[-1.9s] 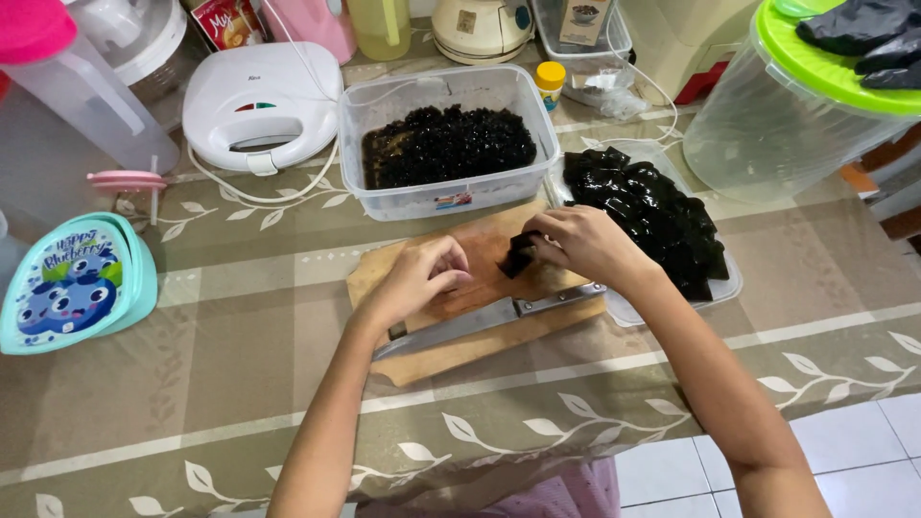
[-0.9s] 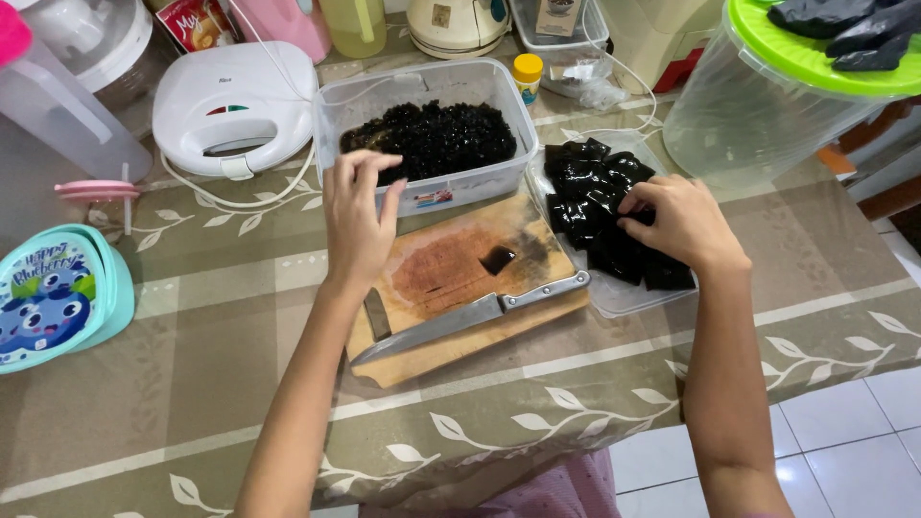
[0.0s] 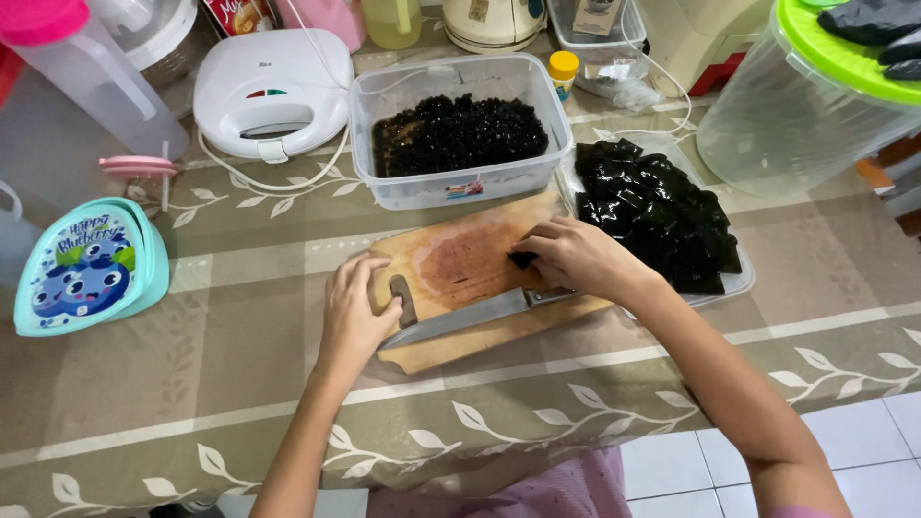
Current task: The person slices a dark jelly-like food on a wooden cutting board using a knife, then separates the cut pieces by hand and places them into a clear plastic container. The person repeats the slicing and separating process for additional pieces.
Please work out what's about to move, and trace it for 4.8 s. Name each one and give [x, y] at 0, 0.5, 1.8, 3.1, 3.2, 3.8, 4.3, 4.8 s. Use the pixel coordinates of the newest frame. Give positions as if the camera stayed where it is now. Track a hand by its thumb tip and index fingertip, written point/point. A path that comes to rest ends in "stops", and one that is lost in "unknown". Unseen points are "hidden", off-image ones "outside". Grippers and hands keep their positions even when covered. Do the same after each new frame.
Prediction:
steel kitchen knife: [492, 308] [492, 308] [492, 308] [518, 253] [519, 259] [524, 269] [542, 269] [559, 266]
small piece of black jelly: [521, 259] [512, 262] [457, 272] [474, 275] stops
left hand: [398, 307]/[388, 266] [386, 293]/[384, 260] [390, 292]/[390, 265] [479, 303]/[478, 287] stops
right hand: [534, 263]/[524, 251] [521, 255]/[510, 252] [460, 271]/[470, 268] [539, 253]/[530, 251] [538, 258]/[526, 256] [539, 262]/[527, 261] [564, 262]/[552, 266] [581, 260]/[569, 265]

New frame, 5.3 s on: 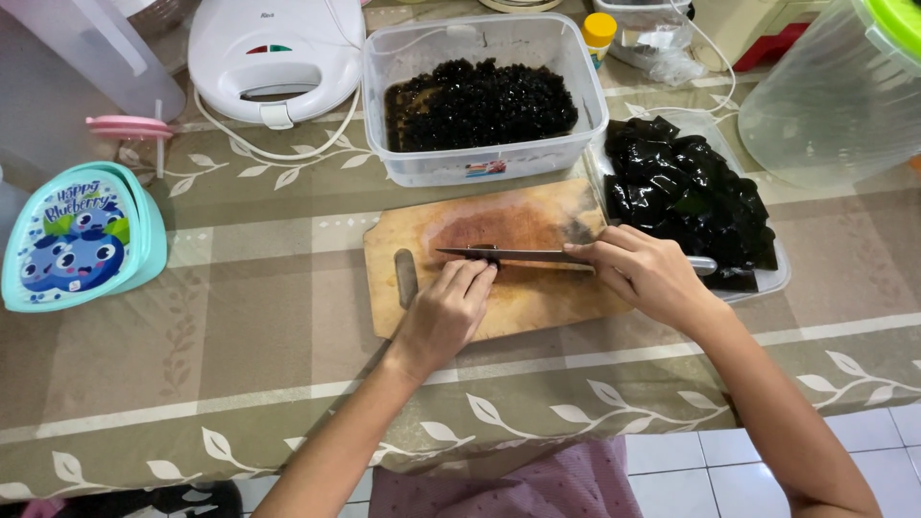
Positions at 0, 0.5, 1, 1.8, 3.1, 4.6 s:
steel kitchen knife: [570, 258] [571, 255] [578, 257] [586, 261] [581, 266] [556, 344]
left hand: [481, 290]/[491, 271] [478, 291]/[491, 271] [477, 288]/[488, 272] [477, 289]/[488, 272] [459, 280]/[473, 262] [497, 254]/[496, 237]
right hand: [599, 251]/[584, 257] [599, 251]/[585, 257] [610, 252]/[596, 261] [613, 259]/[603, 266] [608, 262]/[599, 271] [569, 364]/[557, 319]

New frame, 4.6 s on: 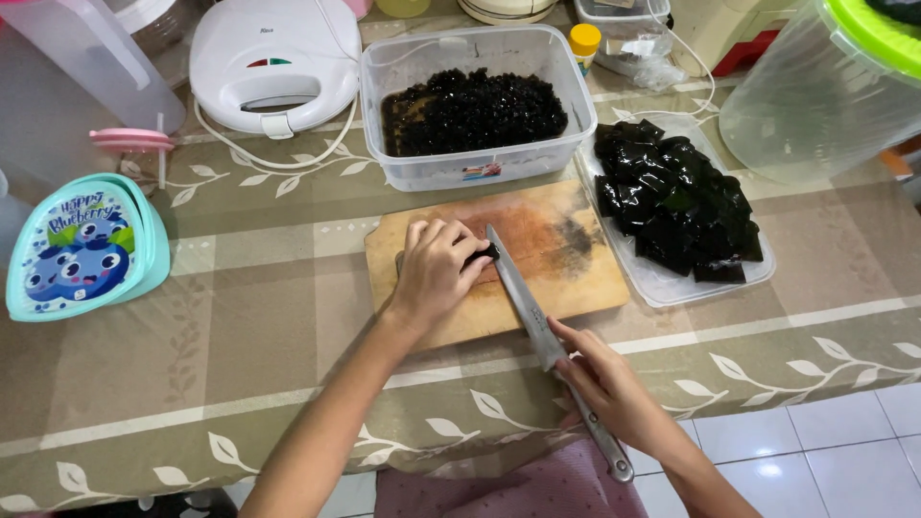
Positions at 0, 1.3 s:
steel kitchen knife: [548, 345] [550, 295]
right hand: [561, 364]/[548, 320] [566, 328]/[551, 288]

